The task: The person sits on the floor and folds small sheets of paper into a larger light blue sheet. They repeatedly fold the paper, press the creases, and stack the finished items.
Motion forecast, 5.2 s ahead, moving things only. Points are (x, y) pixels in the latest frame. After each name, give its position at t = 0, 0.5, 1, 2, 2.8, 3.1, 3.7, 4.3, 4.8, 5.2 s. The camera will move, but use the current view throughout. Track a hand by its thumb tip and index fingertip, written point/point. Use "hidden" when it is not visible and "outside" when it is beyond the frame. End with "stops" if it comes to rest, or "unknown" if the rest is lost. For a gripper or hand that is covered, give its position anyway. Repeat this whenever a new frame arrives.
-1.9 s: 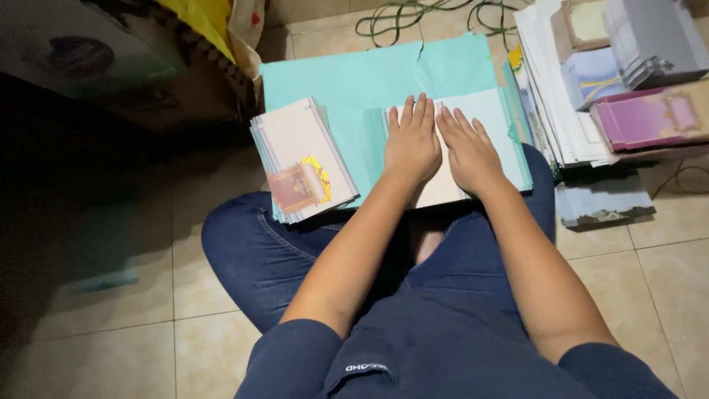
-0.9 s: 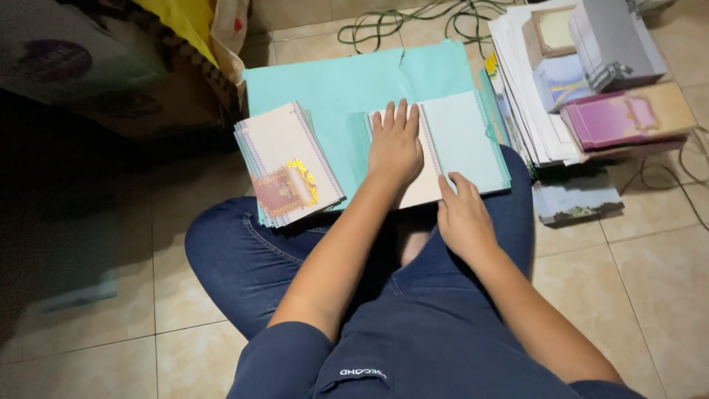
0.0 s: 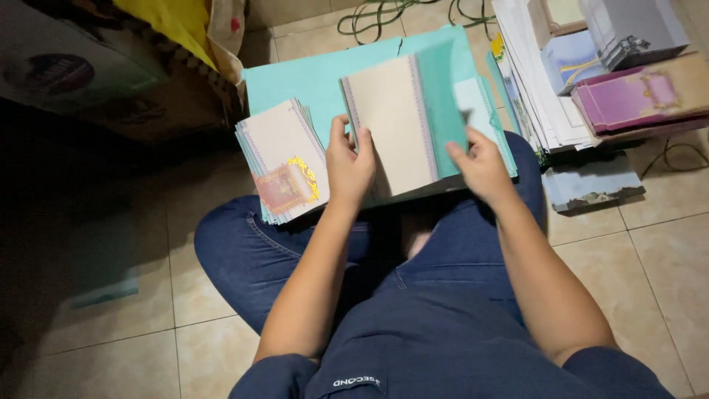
cream and teal invitation card: (401, 122) (393, 154) (395, 152) (393, 152) (394, 150) (394, 152) (396, 150) stops
left hand: (359, 131)/(354, 121) (402, 139)/(402, 113) (409, 146)/(406, 117) (406, 138)/(401, 111) (408, 138)/(402, 111) (406, 139)/(401, 111) (407, 135)/(401, 108) (413, 126)/(415, 95) (410, 144)/(408, 118) (406, 139)/(404, 119)
right hand: (452, 145)/(450, 136) (440, 162)/(427, 155) (428, 142)/(408, 117) (433, 174)/(417, 148) (439, 179)/(422, 152) (422, 124)/(410, 98) (427, 138)/(413, 113) (439, 178)/(429, 150) (428, 133)/(418, 110) (417, 191)/(434, 163)

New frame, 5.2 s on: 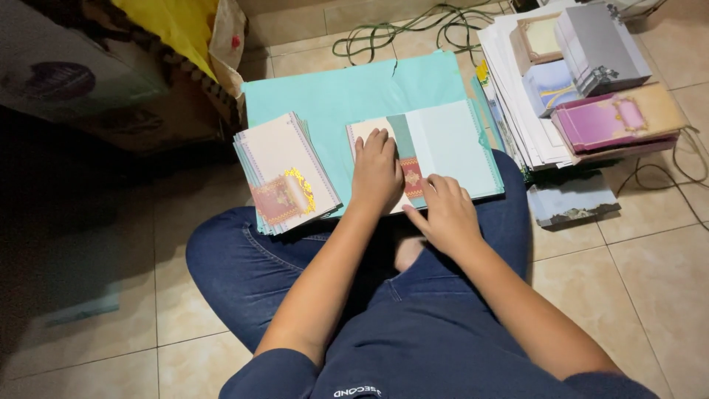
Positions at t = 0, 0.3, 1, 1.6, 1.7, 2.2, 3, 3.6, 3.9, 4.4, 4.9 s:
left hand: (395, 159)/(393, 140) (395, 159)/(398, 145) (411, 159)/(412, 155) (401, 155)/(397, 133) (401, 156)/(397, 133) (399, 156)/(393, 131) (396, 154)/(393, 129) stops
right hand: (406, 209)/(422, 183) (427, 192)/(428, 155) (431, 177)/(423, 150) (419, 193)/(414, 161) (420, 183)/(408, 161) (410, 164)/(403, 138) (407, 144)/(400, 124) (414, 172)/(408, 150) (406, 142)/(399, 120) (413, 166)/(405, 142) (419, 179)/(409, 156)

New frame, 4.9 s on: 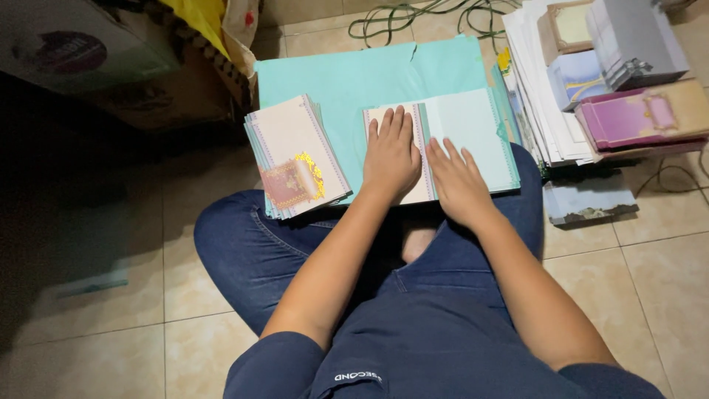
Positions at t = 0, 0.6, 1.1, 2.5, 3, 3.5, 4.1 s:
cream and teal invitation card: (400, 154) (401, 154) (404, 180) (292, 158) stops
cream and teal invitation card: (464, 140) (464, 140) (464, 140) (429, 153) (445, 157) (415, 158) (405, 155)
left hand: (412, 142)/(409, 116) (415, 142)/(410, 116) (440, 190)/(436, 157) (430, 172)/(415, 140) (424, 178)/(435, 152) (378, 138)/(376, 116) (422, 134)/(419, 107)
right hand: (435, 173)/(426, 148) (426, 132)/(420, 110) (458, 143)/(444, 126) (478, 164)/(518, 142) (473, 155)/(480, 140) (434, 171)/(425, 143) (435, 207)/(438, 158)

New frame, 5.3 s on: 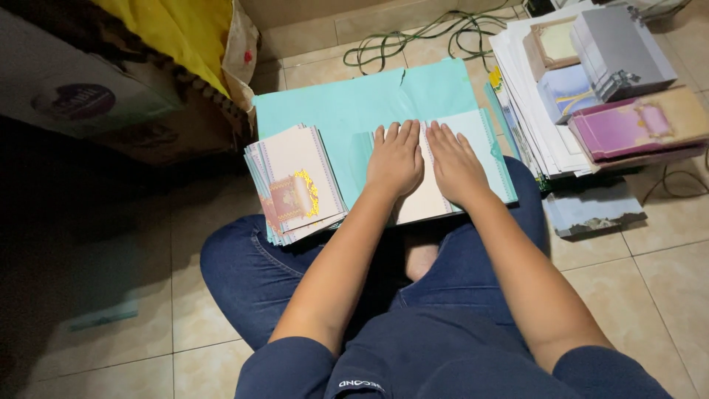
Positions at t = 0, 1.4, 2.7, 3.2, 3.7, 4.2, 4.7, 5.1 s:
cream and teal invitation card: (414, 171) (417, 172) (454, 141) (404, 180) (396, 185) (393, 180) stops
left hand: (417, 146)/(416, 124) (423, 146)/(423, 124) (398, 149)/(404, 130) (405, 161)/(402, 136) (409, 166)/(405, 148) (405, 172)/(395, 143) stops
right hand: (436, 154)/(427, 130) (439, 153)/(429, 130) (474, 167)/(516, 127) (445, 193)/(441, 170) (437, 190)/(413, 169) (444, 202)/(419, 178) (421, 170)/(402, 149) (421, 173)/(412, 147)

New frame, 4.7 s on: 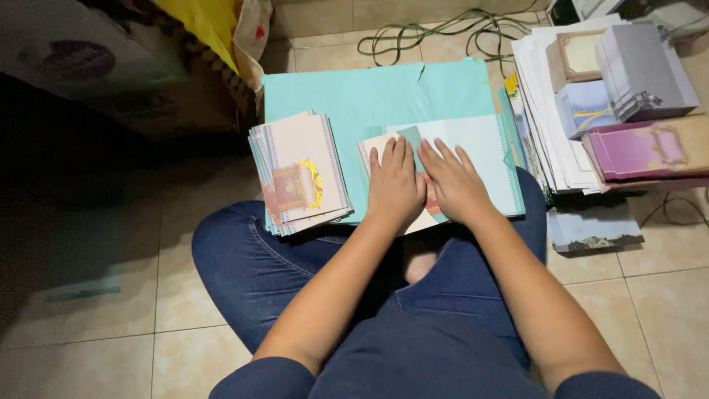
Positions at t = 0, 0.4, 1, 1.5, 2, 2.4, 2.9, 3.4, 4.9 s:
left hand: (417, 175)/(410, 144) (418, 173)/(411, 142) (421, 151)/(422, 125) (416, 174)/(412, 145) (410, 168)/(410, 152) (437, 177)/(439, 165) (418, 171)/(419, 142) (421, 170)/(415, 138) (419, 155)/(411, 126)
right hand: (433, 174)/(416, 150) (432, 177)/(425, 149) (450, 199)/(439, 170) (436, 173)/(424, 145) (433, 205)/(444, 172) (456, 184)/(453, 162) (436, 200)/(435, 169) (436, 177)/(426, 154) (436, 158)/(424, 137)

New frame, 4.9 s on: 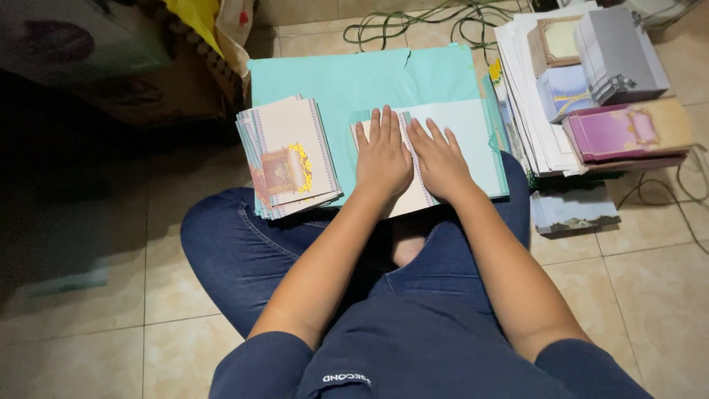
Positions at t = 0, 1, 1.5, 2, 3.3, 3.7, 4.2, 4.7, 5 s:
cream and teal invitation card: (393, 164) (393, 163) (394, 164) (394, 163) (405, 185) (350, 113) (297, 153) stops
left hand: (403, 145)/(394, 116) (402, 144)/(393, 116) (403, 145)/(396, 117) (402, 142)/(397, 115) (429, 172)/(412, 152) (338, 138)/(327, 120) (398, 155)/(394, 131) (441, 171)/(444, 144) (446, 172)/(446, 144)
right hand: (419, 149)/(407, 127) (419, 141)/(407, 118) (420, 149)/(407, 127) (437, 197)/(423, 171) (435, 222)/(441, 206) (389, 198)/(395, 174) (486, 172)/(524, 155) (479, 167)/(508, 154) (504, 162)/(517, 146)

